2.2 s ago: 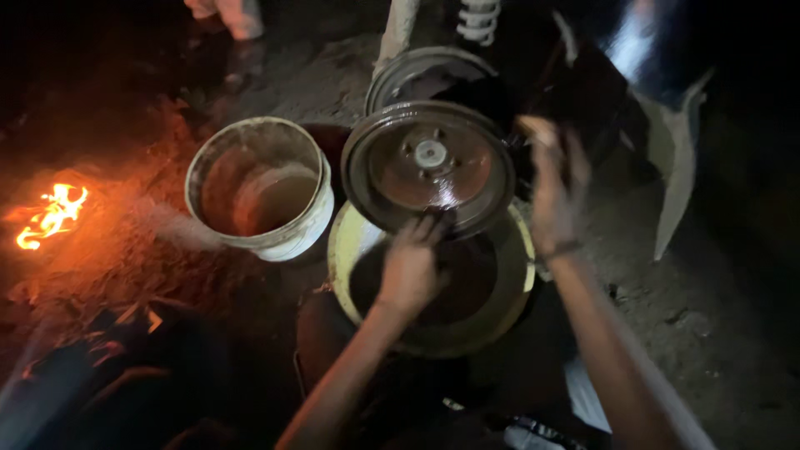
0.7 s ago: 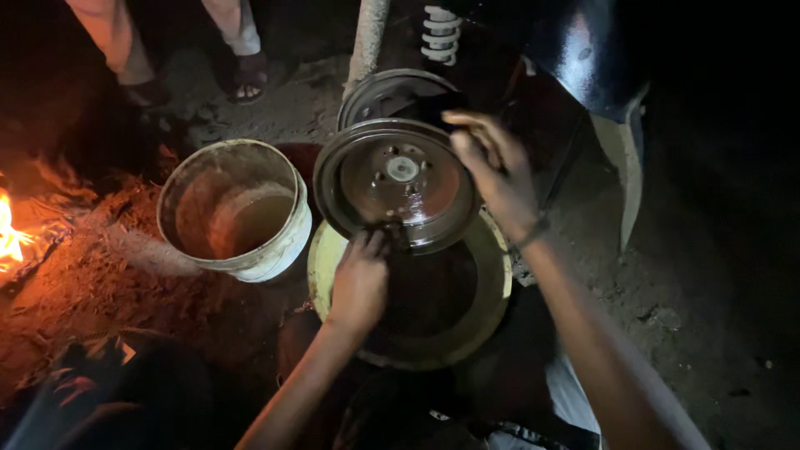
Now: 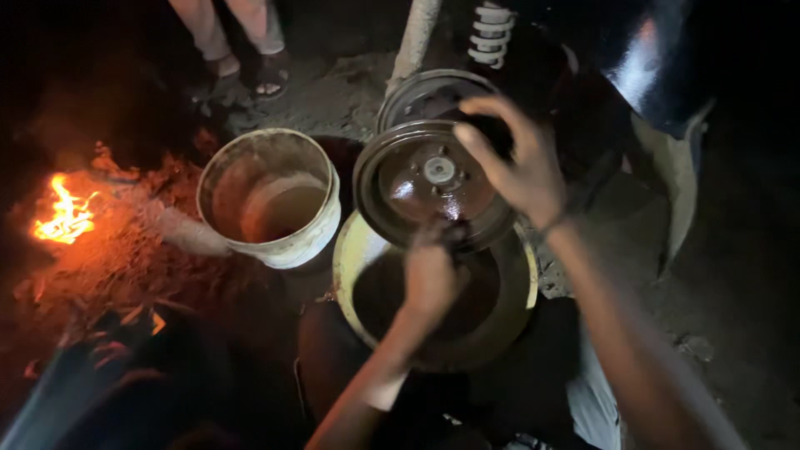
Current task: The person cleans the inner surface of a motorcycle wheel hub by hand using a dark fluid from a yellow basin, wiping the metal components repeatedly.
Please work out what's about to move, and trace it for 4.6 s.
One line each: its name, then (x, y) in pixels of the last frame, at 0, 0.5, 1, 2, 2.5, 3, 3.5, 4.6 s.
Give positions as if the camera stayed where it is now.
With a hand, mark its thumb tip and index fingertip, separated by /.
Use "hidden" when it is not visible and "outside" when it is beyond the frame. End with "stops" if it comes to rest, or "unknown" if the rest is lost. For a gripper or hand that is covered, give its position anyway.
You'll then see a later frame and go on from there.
round metal wheel hub drum: (435, 186) (431, 175) (436, 175) (421, 174) (427, 178) (432, 176) (431, 169) (438, 169)
small dark cleaning rag: (448, 234) (454, 224) (427, 225) (427, 230) (435, 230) (427, 229) (426, 219) (430, 227)
left hand: (457, 266)/(456, 232) (453, 258)/(452, 226) (438, 253)/(435, 222) (439, 264)/(442, 230) (439, 267)/(440, 230) (430, 258)/(433, 232) (440, 257)/(437, 222) (428, 258)/(440, 228)
right hand: (463, 135)/(469, 112) (472, 139)/(480, 128) (477, 148)/(489, 121) (441, 108)/(454, 121) (499, 133)/(488, 117) (497, 221)/(503, 202) (489, 142)/(489, 115) (503, 283)/(492, 278)

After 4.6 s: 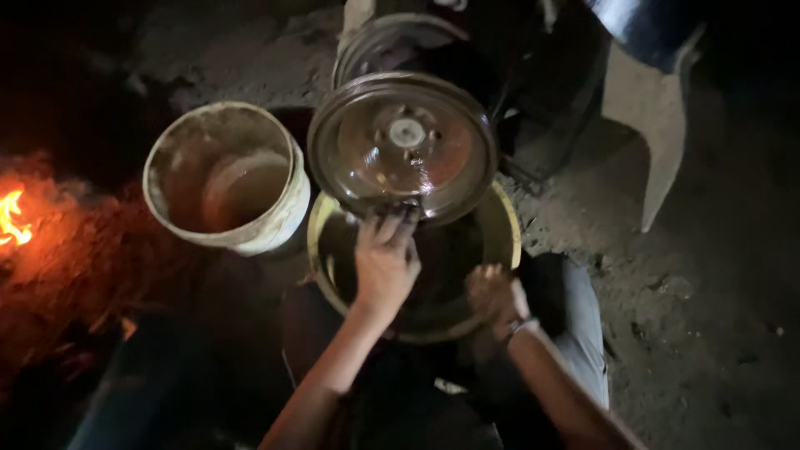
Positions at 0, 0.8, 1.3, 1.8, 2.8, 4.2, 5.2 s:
round metal wheel hub drum: (402, 148) (401, 159) (388, 159) (383, 159) (391, 154) (400, 146) (390, 148)
small dark cleaning rag: (400, 211) (442, 248) (459, 263) (391, 199) (423, 209) (388, 209) (361, 198)
left hand: (403, 245)/(411, 212) (403, 270)/(402, 269) (447, 282)/(447, 280) (388, 232)/(391, 209) (426, 233)/(426, 205) (401, 250)/(407, 204) (365, 229)/(376, 203)
right hand: (483, 258)/(472, 253) (425, 89)/(429, 112) (460, 107)/(458, 106) (481, 152)/(477, 154) (490, 191)/(500, 168) (390, 103)/(402, 75) (464, 164)/(489, 125)

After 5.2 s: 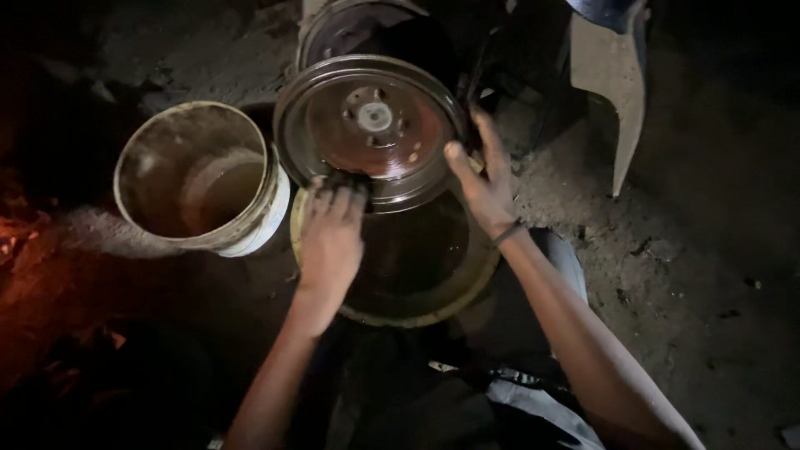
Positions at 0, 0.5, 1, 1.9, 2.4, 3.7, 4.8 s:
round metal wheel hub drum: (371, 132) (375, 130) (366, 127) (382, 132) (370, 135) (371, 133) (359, 144)
small dark cleaning rag: (346, 185) (365, 187) (360, 186) (364, 184) (358, 187) (359, 191) (360, 207)
left hand: (353, 216)/(362, 189) (374, 220)/(374, 189) (388, 215)/(372, 189) (373, 201)/(373, 192) (377, 220)/(374, 186) (369, 236)/(371, 189) (372, 226)/(387, 194)
right hand: (443, 141)/(465, 99) (431, 105)/(437, 74) (429, 100)/(429, 66) (458, 119)/(453, 98) (357, 76)/(359, 54) (337, 92)/(341, 67) (291, 117)/(308, 88)

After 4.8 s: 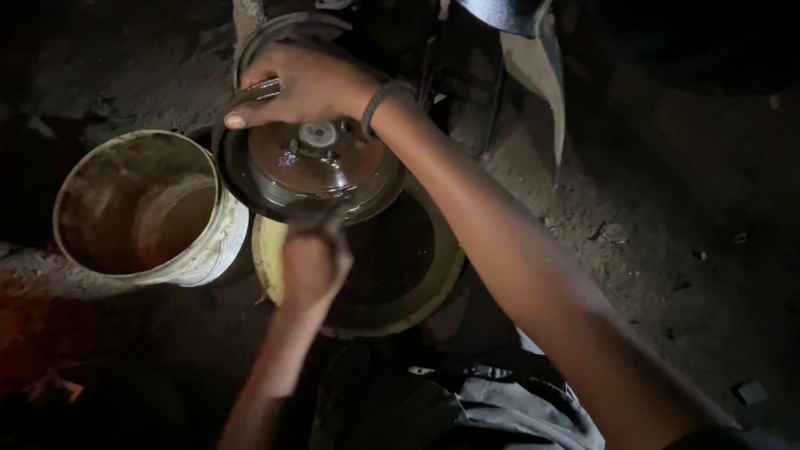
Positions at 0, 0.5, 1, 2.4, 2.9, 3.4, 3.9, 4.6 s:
round metal wheel hub drum: (314, 150) (321, 161) (311, 162) (306, 150) (299, 153) (316, 155) (318, 157) (316, 168)
small dark cleaning rag: (320, 214) (306, 220) (317, 225) (331, 211) (351, 209) (354, 199) (356, 203) (336, 208)
left hand: (334, 231)/(346, 198) (317, 240)/(325, 211) (325, 246)/(329, 215) (338, 241)/(343, 213) (362, 218)/(354, 192) (363, 199)/(371, 186) (367, 226)/(374, 202) (351, 236)/(353, 197)
right hand: (239, 128)/(256, 97) (241, 131)/(259, 114) (235, 134)/(262, 113) (396, 132)/(392, 123) (300, 89)/(292, 65) (251, 115)/(260, 101) (232, 154)/(251, 130) (265, 149)/(259, 120)

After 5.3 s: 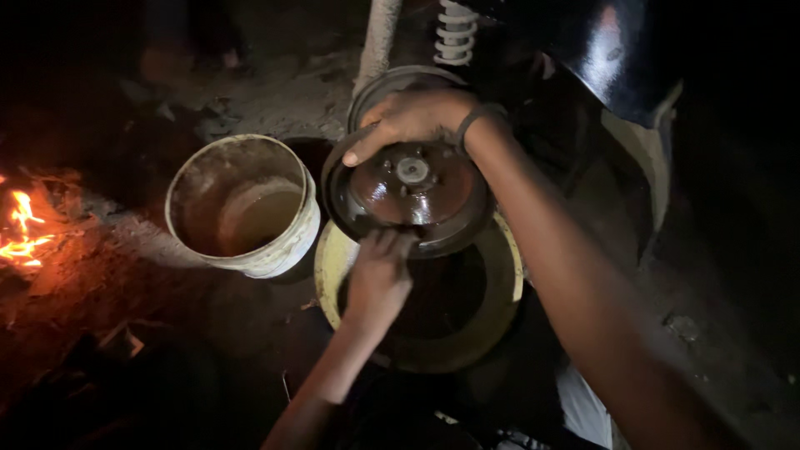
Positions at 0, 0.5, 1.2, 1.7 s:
round metal wheel hub drum: (409, 184) (400, 182) (389, 175) (379, 174)
small dark cleaning rag: (398, 235) (385, 224) (366, 230) (372, 216)
left hand: (396, 269)/(412, 236) (387, 256)/(399, 224) (372, 257)/(389, 233) (375, 245)/(381, 222)
right hand: (352, 165)/(372, 151) (347, 160)/(365, 150) (347, 152)/(355, 118) (355, 142)/(356, 107)

